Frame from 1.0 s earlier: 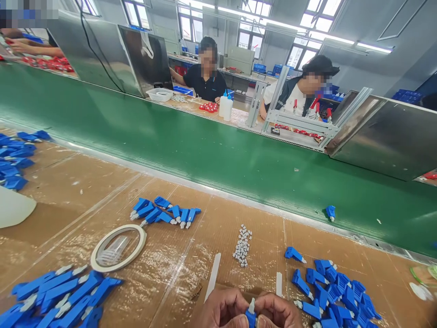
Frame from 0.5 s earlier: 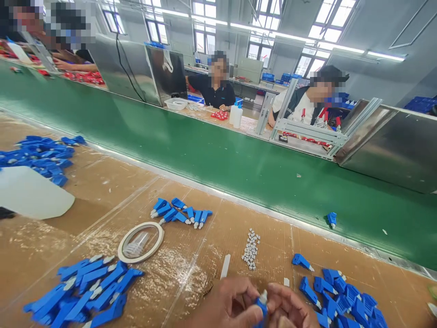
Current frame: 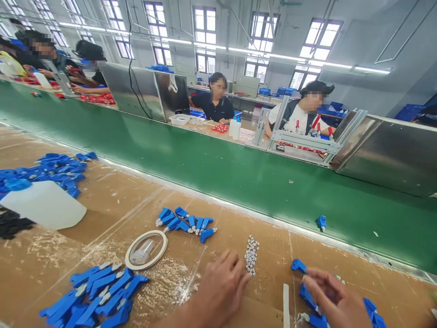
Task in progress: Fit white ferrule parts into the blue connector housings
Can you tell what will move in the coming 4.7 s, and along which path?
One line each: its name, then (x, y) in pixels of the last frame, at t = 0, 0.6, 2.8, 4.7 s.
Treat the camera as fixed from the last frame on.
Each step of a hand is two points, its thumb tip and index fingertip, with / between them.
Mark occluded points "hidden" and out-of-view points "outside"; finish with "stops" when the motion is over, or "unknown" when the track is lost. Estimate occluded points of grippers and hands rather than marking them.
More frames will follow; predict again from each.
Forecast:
blue connector housing with white tip: (322, 222) (307, 216) (255, 292) (249, 294)
left hand: (240, 265)/(239, 268) (248, 267)/(254, 265) (258, 288)/(250, 300) (255, 296)/(250, 305)

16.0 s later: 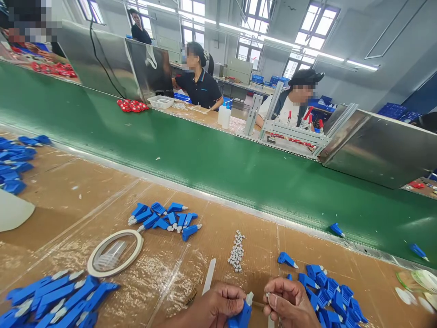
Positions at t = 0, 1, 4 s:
left hand: (245, 301)/(243, 311) (243, 299)/(240, 310) (246, 307)/outside
right hand: (267, 296)/(263, 294) (268, 279)/(263, 278) (249, 313)/(253, 318)

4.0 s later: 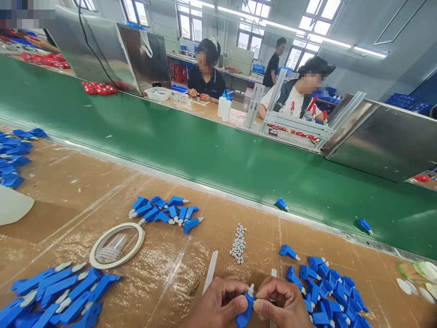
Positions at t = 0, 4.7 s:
blue connector housing with white tip: (281, 204) outside
left hand: (250, 298)/(254, 322) (248, 290)/(245, 293)
right hand: (252, 304)/(256, 309) outside

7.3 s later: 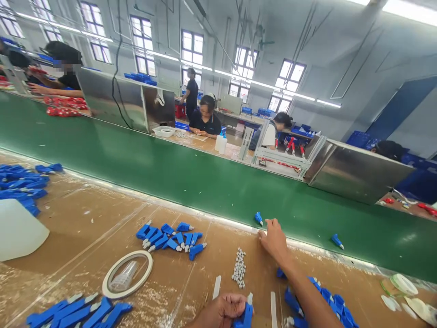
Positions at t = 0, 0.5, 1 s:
blue connector housing with white tip: (246, 313) (253, 312) (253, 320)
blue connector housing with white tip: (259, 219) (269, 244) hidden
left hand: (246, 305)/(247, 318) (251, 312)/(247, 327) (251, 315)/(248, 324)
right hand: (261, 232)/(261, 225) (266, 245)/(265, 245) (275, 278)/(270, 273)

